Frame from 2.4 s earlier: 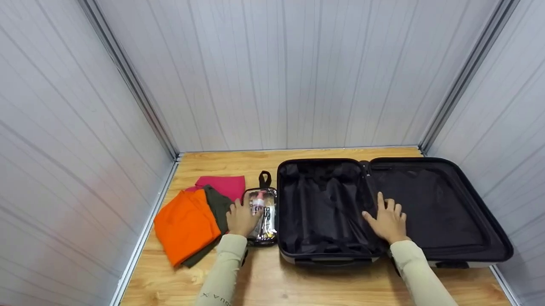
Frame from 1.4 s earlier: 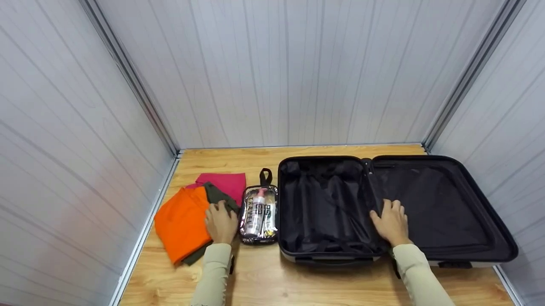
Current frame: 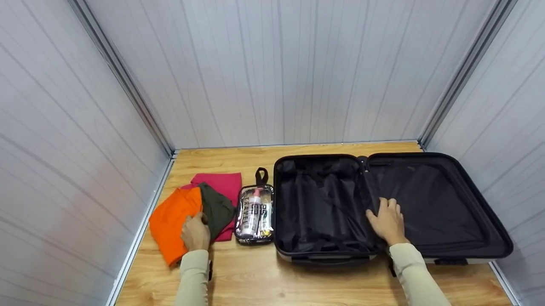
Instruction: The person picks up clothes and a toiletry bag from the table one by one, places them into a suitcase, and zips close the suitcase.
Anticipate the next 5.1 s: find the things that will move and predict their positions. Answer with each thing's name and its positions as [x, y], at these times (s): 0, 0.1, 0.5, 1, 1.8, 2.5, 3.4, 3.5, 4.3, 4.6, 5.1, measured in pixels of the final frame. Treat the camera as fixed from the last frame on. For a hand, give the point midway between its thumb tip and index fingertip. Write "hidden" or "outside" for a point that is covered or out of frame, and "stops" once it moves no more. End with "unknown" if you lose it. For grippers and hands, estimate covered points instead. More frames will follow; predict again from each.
folded orange shirt: [175, 223] [174, 223] [173, 222] [173, 222] [173, 220] [170, 219] [166, 212] [166, 210] [173, 198] [179, 194] [188, 188]
left hand: [200, 218] [199, 219] [201, 217] [199, 222] [197, 221] [191, 215] [178, 212] [176, 211] [171, 201] [176, 196] [184, 190]

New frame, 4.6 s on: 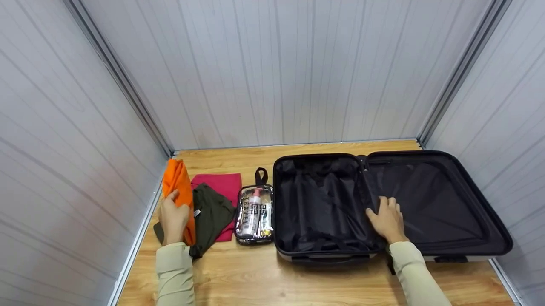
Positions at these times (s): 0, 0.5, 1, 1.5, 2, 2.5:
folded orange shirt: [179, 195] [187, 189] [193, 186] [201, 179] [211, 177] [224, 171]
left hand: [175, 197] [184, 191] [189, 186] [195, 181] [206, 178] [218, 173]

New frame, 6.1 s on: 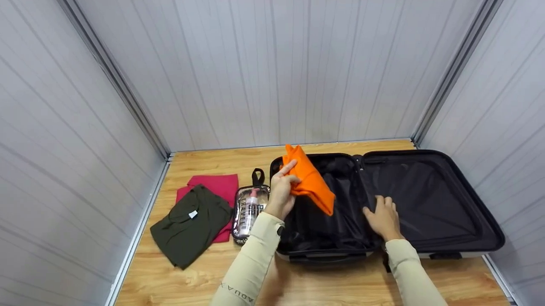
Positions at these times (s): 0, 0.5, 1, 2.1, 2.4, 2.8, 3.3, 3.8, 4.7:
folded orange shirt: [307, 178] [316, 177] [320, 172] [322, 172] [316, 178] [312, 188] [304, 205] [302, 209] [300, 211]
left hand: [297, 168] [303, 164] [308, 159] [310, 161] [305, 168] [299, 179] [292, 194] [294, 204] [308, 229]

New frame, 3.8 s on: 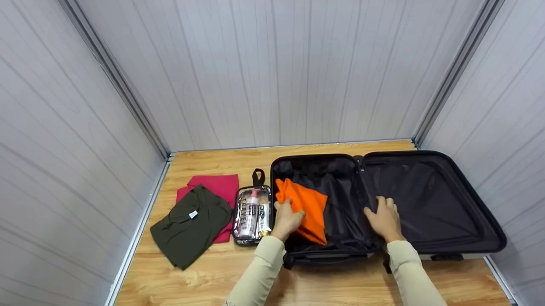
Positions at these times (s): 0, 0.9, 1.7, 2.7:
left hand: [295, 205] [309, 230] [309, 229] [228, 194]

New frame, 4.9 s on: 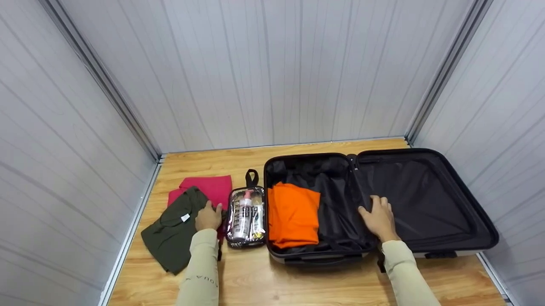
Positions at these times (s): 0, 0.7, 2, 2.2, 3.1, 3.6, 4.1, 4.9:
folded dark green shirt: [179, 229] [179, 230] [177, 229] [177, 229] [175, 229] [175, 230] [171, 229] [159, 229]
left hand: [213, 201] [209, 207] [198, 205] [195, 206] [190, 207] [183, 209] [172, 212] [147, 217]

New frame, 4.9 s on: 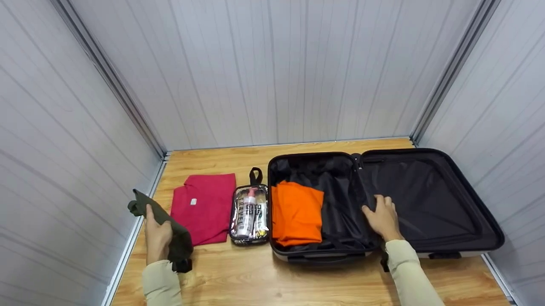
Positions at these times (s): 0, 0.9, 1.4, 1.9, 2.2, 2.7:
folded dark green shirt: [164, 225] [155, 217] [166, 201] [179, 193] [187, 190] [197, 184]
left hand: [152, 213] [140, 206] [152, 191] [165, 182] [170, 178] [180, 171]

